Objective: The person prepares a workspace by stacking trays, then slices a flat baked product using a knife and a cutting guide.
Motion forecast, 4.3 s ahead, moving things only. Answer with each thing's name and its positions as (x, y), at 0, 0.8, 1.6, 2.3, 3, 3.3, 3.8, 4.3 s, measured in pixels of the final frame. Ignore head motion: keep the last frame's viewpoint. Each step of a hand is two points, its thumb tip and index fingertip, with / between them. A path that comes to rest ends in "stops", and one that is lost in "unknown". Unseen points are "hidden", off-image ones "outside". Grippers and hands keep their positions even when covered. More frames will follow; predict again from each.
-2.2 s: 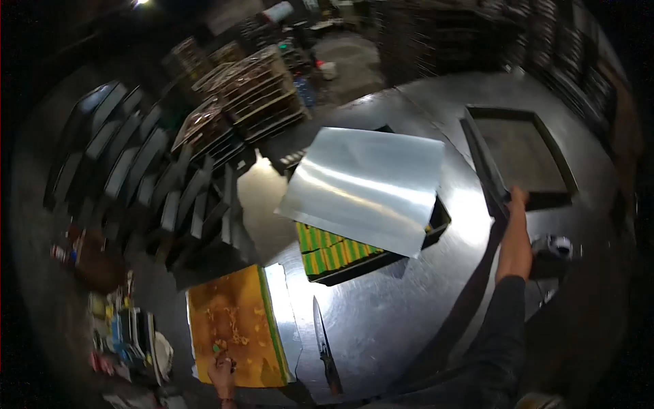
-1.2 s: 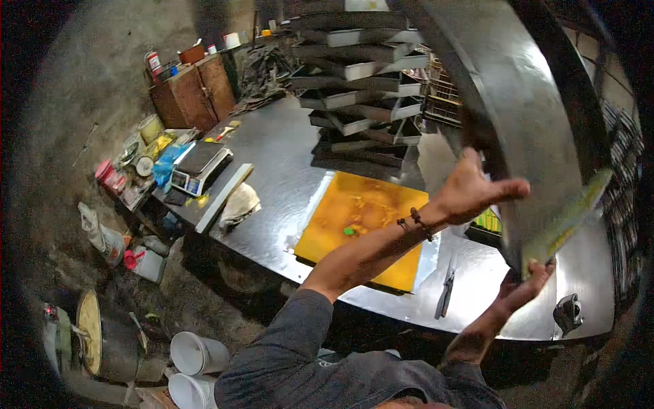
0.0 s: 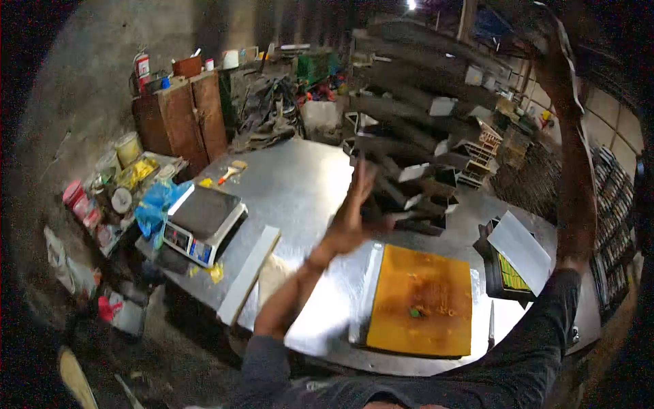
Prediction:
empty dark metal baking tray: (445, 43) (421, 10) (427, 43) hidden hidden hidden hidden hidden
long white cutting guide: (249, 274) (249, 274) (249, 274) (258, 259) (462, 319) (521, 356) (533, 342) (533, 342)
off-white cloth: (274, 278) (274, 278) (274, 278) (274, 278) (283, 278) (269, 287) (432, 341) (521, 405)
left hand: (392, 226)/(357, 162) (315, 286)/(286, 264) (325, 287)/(302, 264) (249, 293)/(236, 275) (292, 302)/(287, 280) (268, 298)/(263, 287) (454, 361)/(452, 339) (532, 396)/(531, 391)
right hand: (524, 42)/(534, 16) (476, 41)/(476, 16) (495, 53)/(493, 35) (371, 298)/(371, 284) (435, 349)/(454, 340) (504, 362)/(520, 363) (535, 336)/(538, 333) (525, 405)/(521, 398)

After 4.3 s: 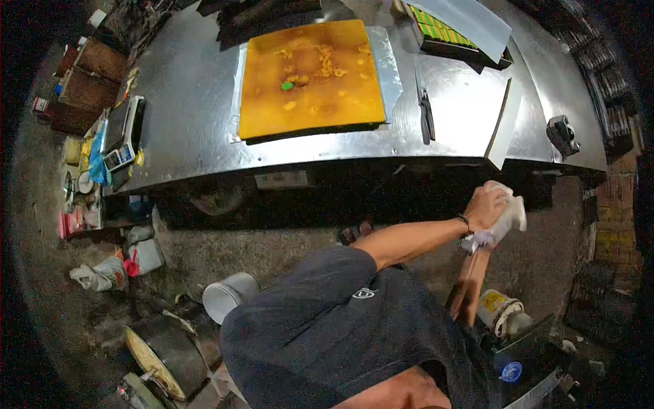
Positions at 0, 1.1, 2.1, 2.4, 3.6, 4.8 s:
off-white cloth: (501, 217) (515, 176) (533, 121) stops
left hand: (505, 204)/(503, 193) (530, 197)/(531, 184) (313, 128)/(308, 123) (278, 109)/(275, 105) (262, 100)/(260, 94) (303, 89)/(300, 72)
right hand: (498, 219)/(490, 202) (535, 166)/(541, 159) (379, 95)/(378, 90) (311, 79)/(314, 75) (301, 75)/(304, 67) (347, 75)/(342, 69)

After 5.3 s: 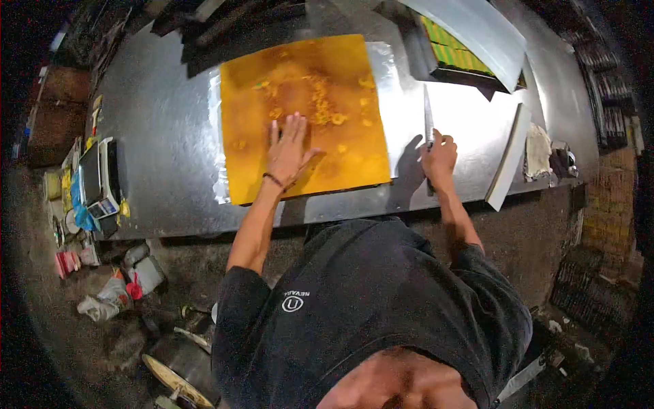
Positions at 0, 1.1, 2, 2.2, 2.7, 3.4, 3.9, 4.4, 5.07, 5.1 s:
large knife with dark handle: (429, 135) (490, 142) stops
silver and dark sheet with green paint spot: (475, 35) (470, 22) (504, 29) (443, 56) (273, 254) (254, 143) (298, 116) stops
left hand: (320, 149)/(305, 118) (316, 163)/(305, 145) (326, 173)/(314, 150) (297, 192)/(268, 178) (149, 319)/(144, 296) (141, 214)/(134, 217) (206, 120)/(199, 129) (210, 119)/(203, 125) (210, 127)/(201, 129) (207, 130)/(201, 133)
right hand: (428, 146)/(435, 130) (507, 73)/(505, 74) (557, 116)/(560, 107) (560, 139)/(558, 121) (497, 215)/(466, 193) (391, 175)/(398, 153) (393, 128)/(396, 113) (391, 125)/(394, 111) (389, 119)/(399, 106) (390, 121)/(401, 108)

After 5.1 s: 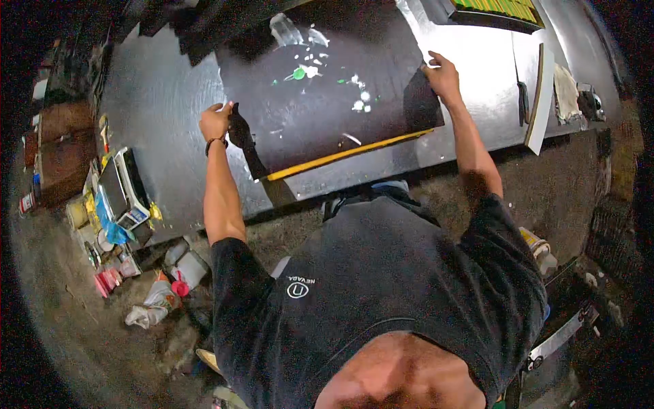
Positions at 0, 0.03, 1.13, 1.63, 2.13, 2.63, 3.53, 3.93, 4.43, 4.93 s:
silver and dark sheet with green paint spot: (325, 77) (325, 77) (315, 95) (315, 89) (318, 77) (320, 85) (280, 124) hidden hidden hidden
silver and dark sheet with white patches: hidden hidden (412, 40) hidden hidden hidden hidden (372, 57) (345, 73) (341, 75)
square yellow-orange cake slab: (347, 154) (347, 154) (320, 212) (318, 186) (310, 167) (314, 163) (287, 242) (403, 175) (390, 147) (386, 139)
left hand: (232, 104)/(223, 109) (230, 107)/(224, 113) (242, 168)/(252, 171) (245, 179)/(265, 161) (330, 173)/(330, 165) (324, 96)/(337, 90) (302, 199)/(318, 177) (378, 41)/(325, 4) (353, 92)/(329, 58) (315, 168)/(324, 170)
right hand: (423, 66)/(430, 52) (425, 67)/(432, 53) (351, 162)/(340, 161) (333, 144)/(330, 139) (337, 156)/(332, 157) (323, 112)/(318, 65) (239, 119)/(263, 64) (380, 27)/(354, 18) (354, 53)/(332, 51) (369, 134)/(349, 142)

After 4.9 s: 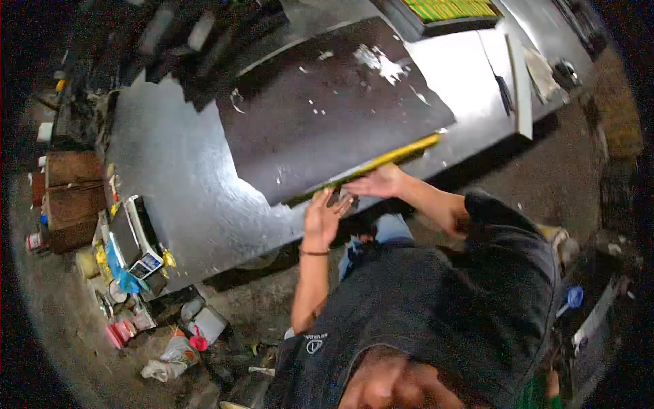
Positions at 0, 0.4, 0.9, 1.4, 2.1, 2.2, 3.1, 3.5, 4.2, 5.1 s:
off-white cloth: (541, 74) (541, 74) (541, 74) (541, 74) (541, 74) (541, 74) (541, 74) (541, 74) (553, 100) (556, 119)
silver and dark sheet with white patches: (332, 110) (330, 107) (329, 99) (437, 37) (573, 38) (563, 21) (517, 11) (521, 15) (517, 10) (517, 10)
square yellow-orange cake slab: (383, 161) (322, 105) stops
left hand: (321, 194)/(330, 194) (295, 225)/(308, 225) (323, 234)/(330, 225) (362, 190)/(371, 189) (439, 142)/(429, 133) (449, 131)/(439, 125) (485, 101)/(474, 106) (470, 94)/(471, 111) (553, 109)/(539, 92) (583, 117)/(579, 108)
right hand: (367, 158)/(349, 169) (441, 103)/(446, 102) (422, 88)/(420, 88) (580, 59)/(567, 56) unknown

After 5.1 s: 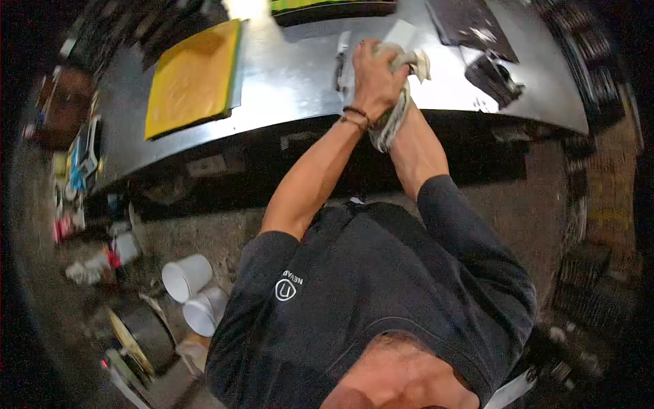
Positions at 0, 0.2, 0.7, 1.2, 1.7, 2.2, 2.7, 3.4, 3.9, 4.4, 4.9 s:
off-white cloth: (396, 94) (301, 75) (175, 191) (130, 146) (140, 74) (145, 107) (112, 159) (120, 129) (113, 135) (120, 213) (155, 158)
left hand: (405, 70)/(398, 58) (284, 57)/(274, 55) (183, 201)/(176, 193) (168, 235)/(165, 231) (171, 249)/(174, 250) (170, 241)/(174, 240) (176, 277)/(179, 275) (144, 229)/(149, 228) (184, 280)/(189, 279) (160, 275)/(162, 272) (177, 273)/(182, 271)
right hand: (386, 48)/(374, 45) (291, 65)/(284, 70) (168, 188)/(177, 195) (128, 149)/(123, 142) (136, 71)/(134, 69) (144, 117)/(140, 107) (111, 157)/(110, 154) (114, 141)/(116, 139) (106, 140)/(105, 134) (119, 213)/(113, 210) (146, 166)/(144, 158)

